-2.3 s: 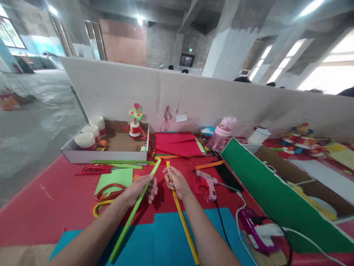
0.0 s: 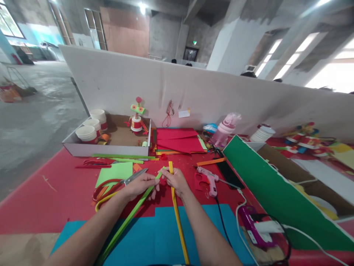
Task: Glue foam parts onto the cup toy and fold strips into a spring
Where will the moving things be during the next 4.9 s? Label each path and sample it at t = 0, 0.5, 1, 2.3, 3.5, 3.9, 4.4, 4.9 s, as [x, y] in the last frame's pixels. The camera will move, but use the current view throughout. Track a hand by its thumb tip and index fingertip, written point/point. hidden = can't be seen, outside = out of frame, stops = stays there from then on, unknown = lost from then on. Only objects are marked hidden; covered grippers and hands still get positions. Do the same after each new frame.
green paper strip: [138, 206] [133, 208] [134, 205] [134, 199] [138, 210] stops
yellow paper strip: [176, 211] [172, 213] [172, 217] [165, 201] [159, 171] stops
left hand: [161, 179]/[160, 190] [160, 173]/[157, 186] [160, 172]/[159, 181] [147, 163]/[143, 167] [160, 177]/[156, 181] stops
right hand: [161, 169]/[163, 177] [160, 171]/[152, 175] [164, 167]/[153, 170] [155, 180]/[151, 177] [165, 167]/[163, 166] [159, 171]/[159, 170] stops

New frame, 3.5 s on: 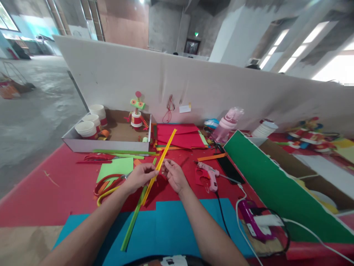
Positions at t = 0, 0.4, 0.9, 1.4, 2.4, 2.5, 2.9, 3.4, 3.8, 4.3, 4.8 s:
yellow paper strip: [159, 166] [159, 167] [159, 167] [159, 168] [163, 166] [163, 167] [162, 169] [167, 163] stops
left hand: [161, 172]/[157, 176] [159, 170]/[158, 176] [159, 172]/[159, 176] [159, 171]/[159, 176] [156, 169]/[157, 173] [156, 168]/[159, 166] [159, 177]/[162, 177] [157, 170]/[154, 175] stops

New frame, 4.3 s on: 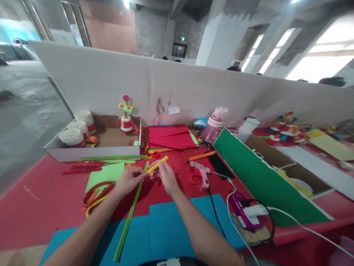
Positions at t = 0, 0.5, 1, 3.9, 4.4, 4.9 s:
yellow paper strip: [157, 165] [157, 165] [157, 162] [154, 165] [156, 163] [154, 156]
left hand: [147, 173]/[144, 180] [148, 173]/[144, 180] [137, 164]/[139, 163] unknown
right hand: [159, 161]/[154, 165] [160, 161]/[152, 166] [164, 158]/[162, 160] [162, 162]/[163, 164] [164, 160]/[165, 164] [163, 163]/[166, 163]

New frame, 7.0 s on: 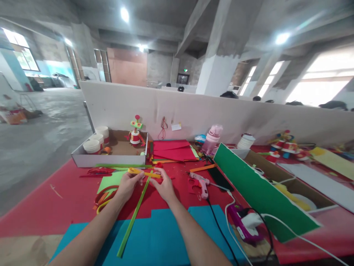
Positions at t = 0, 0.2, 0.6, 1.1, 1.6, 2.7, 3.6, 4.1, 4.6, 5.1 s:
yellow paper strip: [145, 174] [145, 171] [146, 171] [144, 171] [144, 172] [141, 176] [146, 175] [154, 171] [164, 172] [163, 178]
red and yellow scissors: [109, 197] [109, 197] [109, 197] [109, 197] [109, 197] [109, 197] [109, 197] [120, 194] [113, 178] [136, 201]
left hand: [144, 172]/[143, 174] [143, 171]/[141, 172] [145, 172]/[143, 174] [147, 172]/[145, 174] [147, 174]/[145, 173] [150, 178]/[149, 180] [149, 176]/[148, 178] [120, 189]/[119, 191] [119, 187]/[118, 172] [146, 204]/[150, 210]
right hand: [152, 179]/[155, 169] [156, 174]/[155, 171] [158, 172]/[155, 170] [158, 172]/[155, 173] [157, 172]/[156, 172] [154, 179]/[151, 167] [154, 178]/[149, 173] [158, 172]/[155, 174] [165, 168]/[161, 171] [163, 170]/[160, 176]

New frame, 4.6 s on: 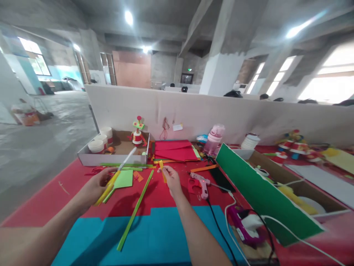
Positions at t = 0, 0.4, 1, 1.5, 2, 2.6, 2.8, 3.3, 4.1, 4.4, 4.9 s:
green paper strip: [136, 209] [136, 209] [136, 209] [136, 209] [136, 209] [136, 209] [136, 209] [136, 209] [136, 209] [136, 209] [141, 201]
yellow paper strip: [163, 171] [163, 178] [160, 179] [158, 183] [159, 181] [160, 184] [159, 185] [158, 181] [121, 163] [114, 168] [114, 168]
red and yellow scissors: [114, 177] [135, 198] [135, 199] [132, 198] [115, 184] [118, 187] [121, 186] stops
left hand: [119, 184]/[119, 171] [143, 201]/[147, 206] [143, 200]/[148, 197] [142, 195]/[146, 197] [115, 187]/[117, 177] [115, 189]/[122, 180] [122, 186]/[126, 179] [139, 177]/[141, 176] [117, 164]/[117, 164] [138, 174]/[138, 177] [152, 183]/[149, 186]
right hand: [164, 168]/[160, 170] [162, 169]/[159, 175] [159, 171]/[155, 177] [157, 174]/[154, 180] [161, 170]/[159, 172] [159, 171]/[158, 173] [157, 174]/[158, 174] [157, 173]/[156, 173] [156, 172]/[152, 175] [163, 169]/[160, 172] [159, 170]/[158, 171]

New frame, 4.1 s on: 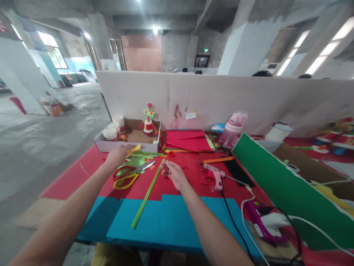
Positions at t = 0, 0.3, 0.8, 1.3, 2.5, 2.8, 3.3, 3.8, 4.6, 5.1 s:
green paper strip: [148, 193] [148, 193] [152, 188] [169, 196] [170, 196] [176, 199] [178, 207] stops
yellow paper strip: [132, 151] [124, 155] stops
yellow paper strip: hidden hidden hidden hidden [161, 128] [133, 159] [137, 201] [134, 210] [146, 210] [148, 208]
left hand: [129, 151]/[129, 151] [149, 162]/[149, 165] [163, 171]/[160, 174] [157, 179]/[154, 183] [155, 108]/[157, 108] [147, 132]/[148, 133] [161, 165]/[158, 166] [162, 166]/[159, 167] [168, 171]/[175, 168] [168, 170]/[175, 167]
right hand: [167, 161]/[163, 164] [174, 158]/[170, 160] [170, 159]/[169, 160] [169, 160]/[166, 165] [171, 160]/[168, 165] [165, 161]/[163, 170] [183, 153]/[179, 162] [198, 153]/[198, 164] [188, 151]/[184, 164] [189, 153]/[188, 165]

